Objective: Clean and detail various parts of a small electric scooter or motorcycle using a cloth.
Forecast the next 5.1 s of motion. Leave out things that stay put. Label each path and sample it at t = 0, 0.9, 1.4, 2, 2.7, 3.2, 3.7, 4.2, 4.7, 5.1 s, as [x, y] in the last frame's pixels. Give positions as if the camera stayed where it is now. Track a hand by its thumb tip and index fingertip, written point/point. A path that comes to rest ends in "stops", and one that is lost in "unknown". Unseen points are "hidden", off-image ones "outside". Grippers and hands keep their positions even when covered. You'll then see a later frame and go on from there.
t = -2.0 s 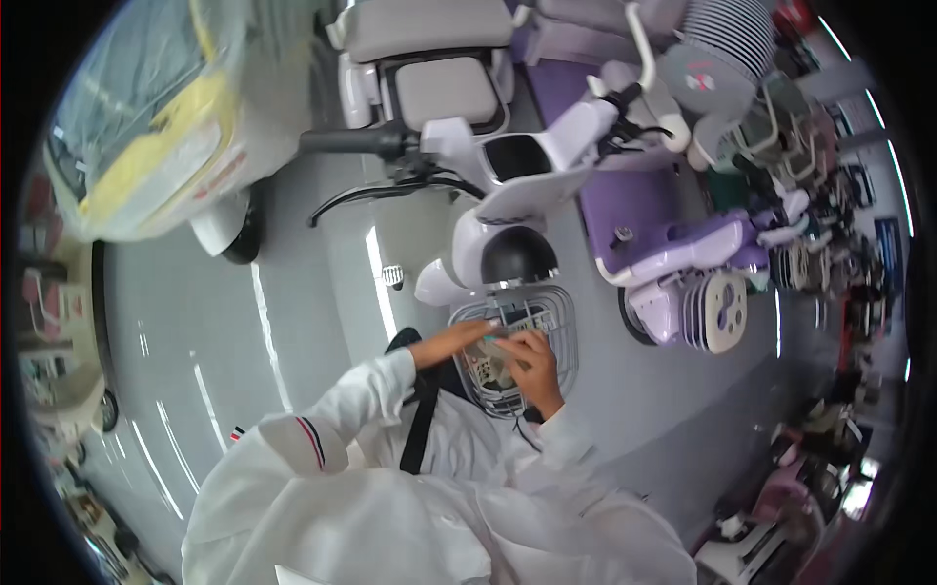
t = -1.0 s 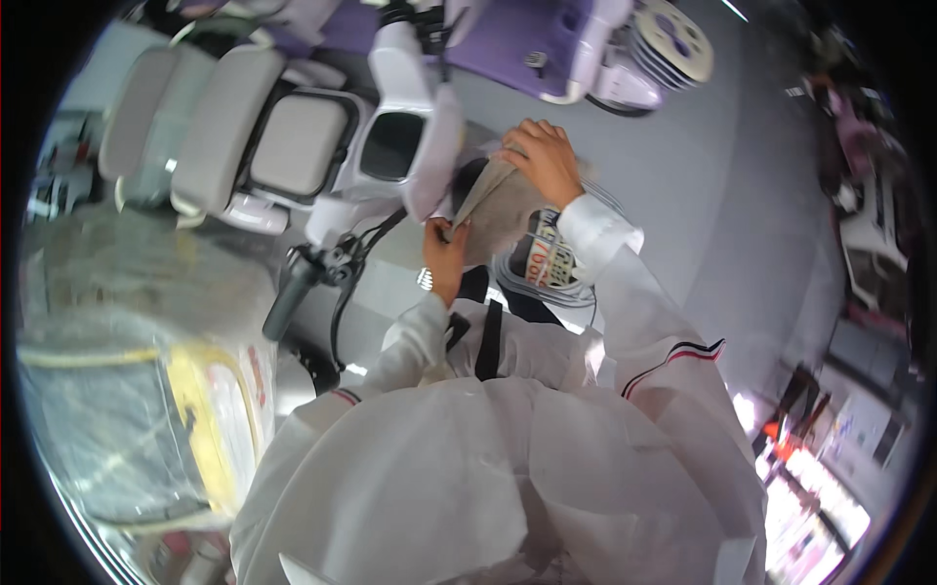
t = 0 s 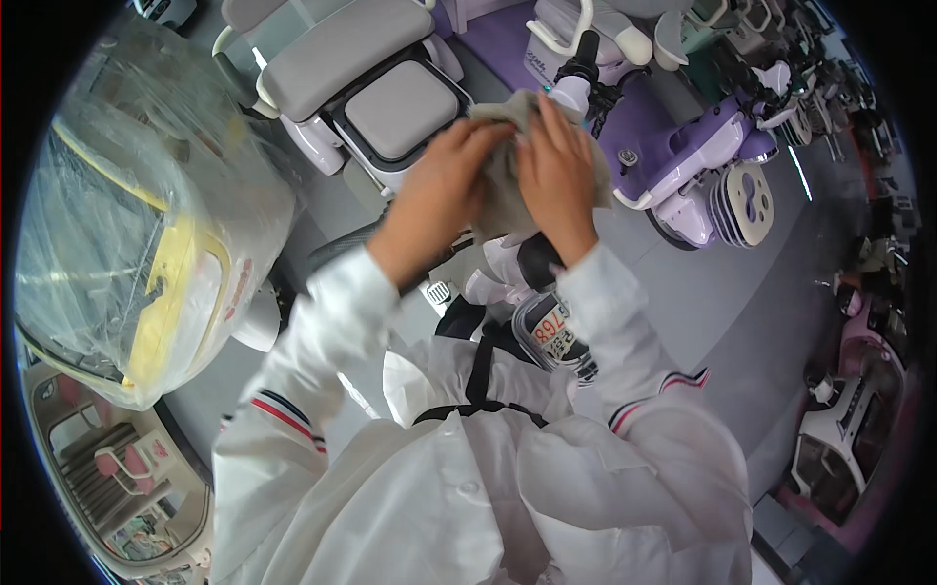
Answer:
gray-beige cleaning cloth: [512, 164] [449, 166] [362, 259] [369, 220] [383, 290] [384, 264] [391, 266] [403, 261] [391, 286] [391, 293]
left hand: [477, 178]/[511, 125] [406, 165]/[431, 139] [303, 294]/[304, 267] [373, 259]/[377, 207] [402, 364]/[380, 288] [394, 293]/[383, 275] [395, 294]/[387, 278] [407, 286]/[402, 268] [381, 304]/[372, 274] [391, 301]/[387, 266]
right hand: [532, 138]/[540, 106] [490, 155]/[485, 144] [367, 272]/[354, 238] [378, 250]/[368, 241] [394, 365]/[373, 336] [389, 303]/[371, 271] [396, 313]/[382, 276] [411, 315]/[395, 274] [417, 354]/[396, 328] [435, 355]/[422, 331]

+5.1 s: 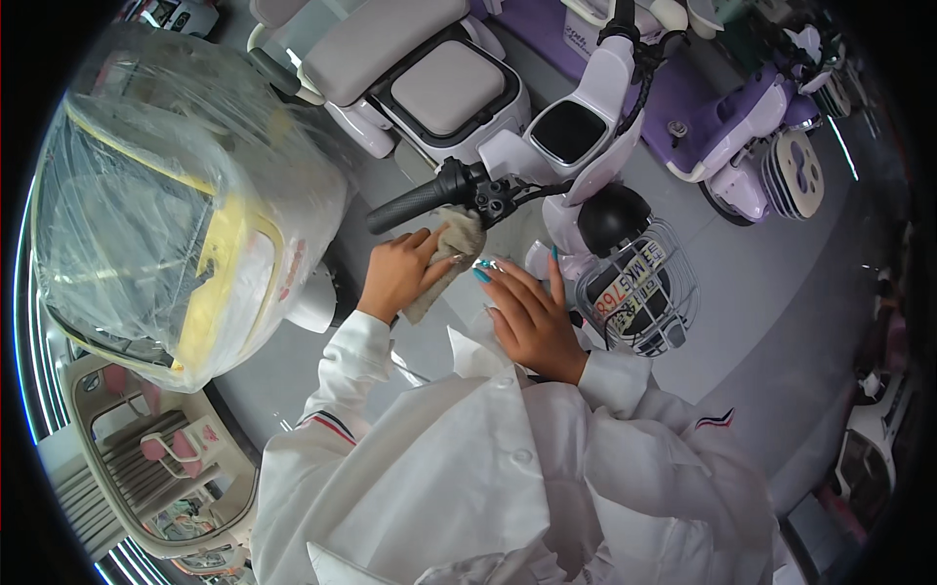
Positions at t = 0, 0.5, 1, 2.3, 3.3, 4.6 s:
gray-beige cleaning cloth: [452, 252] [455, 245] [458, 235] [453, 308] [455, 380] [404, 280]
left hand: [453, 259]/[447, 224] [458, 254]/[449, 219] [457, 244]/[458, 218] [455, 295]/[451, 302] [454, 370]/[474, 361] [372, 283]/[395, 270]
right hand: [499, 311]/[485, 283] [482, 319]/[469, 295] [477, 310]/[456, 283] [466, 310]/[451, 286] [470, 388]/[493, 384] [421, 319]/[420, 297]

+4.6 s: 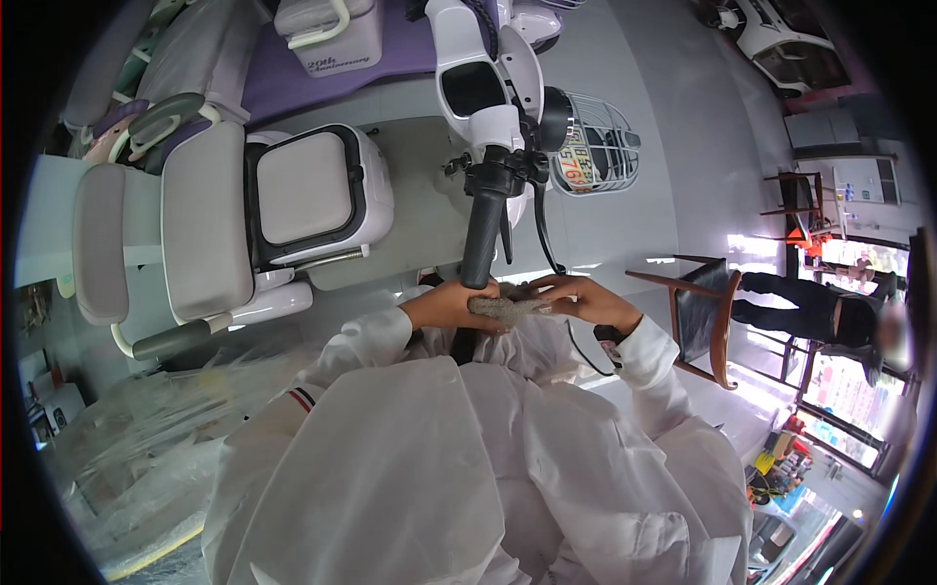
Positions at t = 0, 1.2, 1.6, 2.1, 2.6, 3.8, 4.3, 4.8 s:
gray-beige cleaning cloth: [507, 306] [494, 238] [475, 255] [478, 283] [489, 272] [499, 282] [497, 287] [496, 239]
left hand: [494, 337]/[490, 311] [461, 214]/[455, 210] [459, 223]/[460, 220] [468, 266]/[465, 264] [423, 281]/[423, 271] [518, 211]/[500, 206] [503, 260]/[482, 247] [474, 214]/[454, 215]
right hand: [550, 309]/[531, 299] [514, 194]/[512, 191] [467, 232]/[471, 226] [482, 263]/[486, 255] [543, 256]/[536, 259] [505, 242]/[507, 232] [506, 293]/[511, 294] [606, 327]/[600, 325]

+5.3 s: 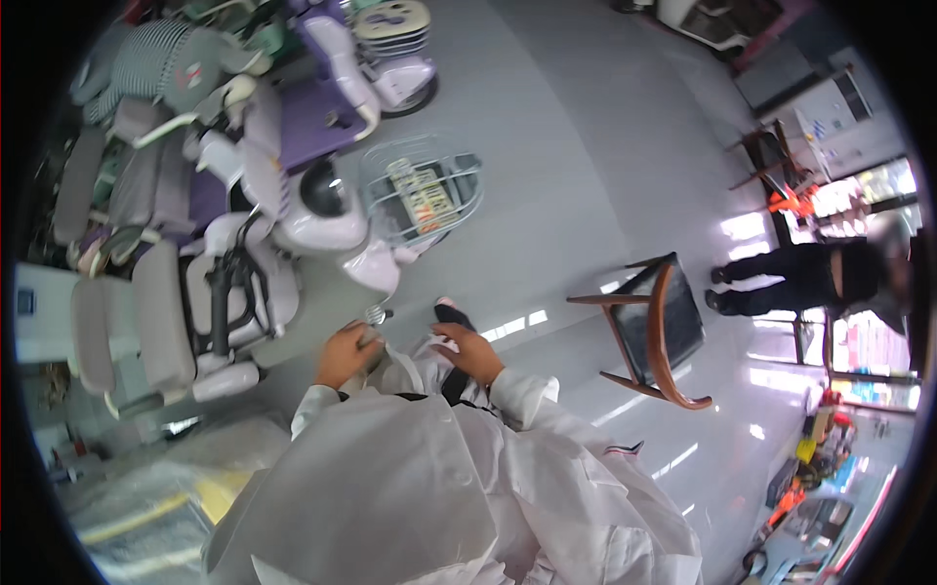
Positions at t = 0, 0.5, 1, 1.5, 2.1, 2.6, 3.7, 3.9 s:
gray-beige cleaning cloth: [372, 344] [527, 212] [496, 158] [483, 173] [406, 186] [436, 173] [183, 134] [202, 159]
left hand: [372, 339]/[365, 332] [533, 207]/[530, 195] [484, 175]/[467, 167] [489, 211]/[483, 217] [449, 218]/[427, 222] [472, 193]/[475, 199] [169, 159]/[147, 171] [207, 138]/[185, 146]
right hand: [435, 351]/[434, 326] [546, 236]/[551, 219] [519, 143]/[527, 146] [500, 147]/[497, 146] [418, 142]/[412, 150] [429, 123]/[436, 124] [171, 118]/[160, 122] [206, 136]/[178, 151]

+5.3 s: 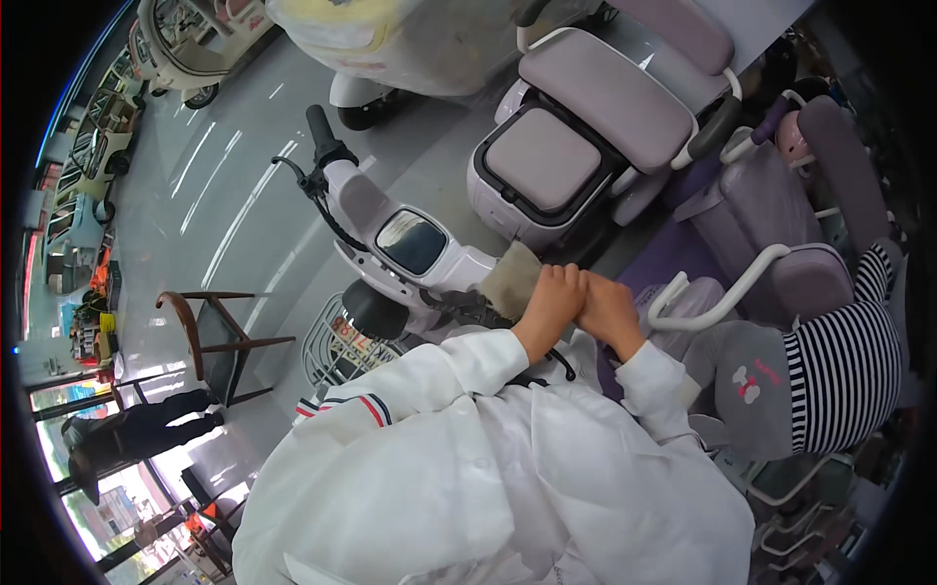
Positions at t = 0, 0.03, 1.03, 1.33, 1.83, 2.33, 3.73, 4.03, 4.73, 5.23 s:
gray-beige cleaning cloth: [520, 279] [522, 280] [548, 290] [559, 291] [568, 293] [565, 294] [519, 335] [494, 312] [533, 344] [545, 364]
left hand: [562, 293]/[570, 278] [568, 298]/[576, 283] [592, 307]/[607, 284] [564, 307]/[586, 275] [562, 303]/[585, 274] [564, 303]/[586, 272] [529, 349]/[545, 318] [506, 347]/[527, 318] [521, 345]/[537, 333] [512, 374]/[539, 364]
right hand: [571, 303]/[578, 286] [578, 305]/[584, 288] [592, 329]/[599, 296] [581, 320]/[596, 285] [591, 350]/[602, 312] [595, 339]/[602, 302] [558, 367]/[569, 350] [532, 343]/[539, 330] [547, 359]/[554, 341] [564, 379]/[578, 370]

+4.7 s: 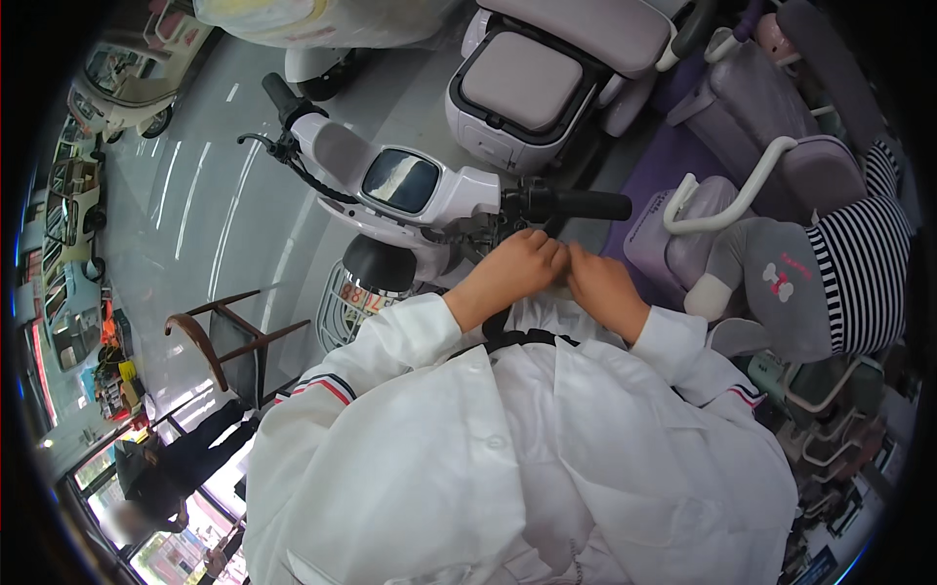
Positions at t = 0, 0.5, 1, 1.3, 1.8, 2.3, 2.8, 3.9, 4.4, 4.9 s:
gray-beige cleaning cloth: [553, 263] [571, 282] [514, 212] [517, 218] [512, 221] [517, 227] [391, 266] [262, 400] [360, 359] [532, 357]
left hand: [541, 266]/[555, 250] [539, 299]/[566, 281] [475, 239]/[484, 214] [482, 235]/[489, 211] [478, 245]/[478, 221] [473, 213]/[452, 186] [333, 309]/[319, 304] [265, 435]/[257, 429] [350, 383]/[346, 375] [471, 385]/[473, 375]
right hand: [571, 277]/[575, 256] [594, 295]/[606, 283] [559, 236]/[527, 213] [545, 238]/[518, 212] [546, 247]/[524, 217] [554, 210]/[554, 190] [458, 248]/[448, 225] [251, 370]/[250, 369] [401, 351]/[399, 343] [616, 378]/[625, 363]

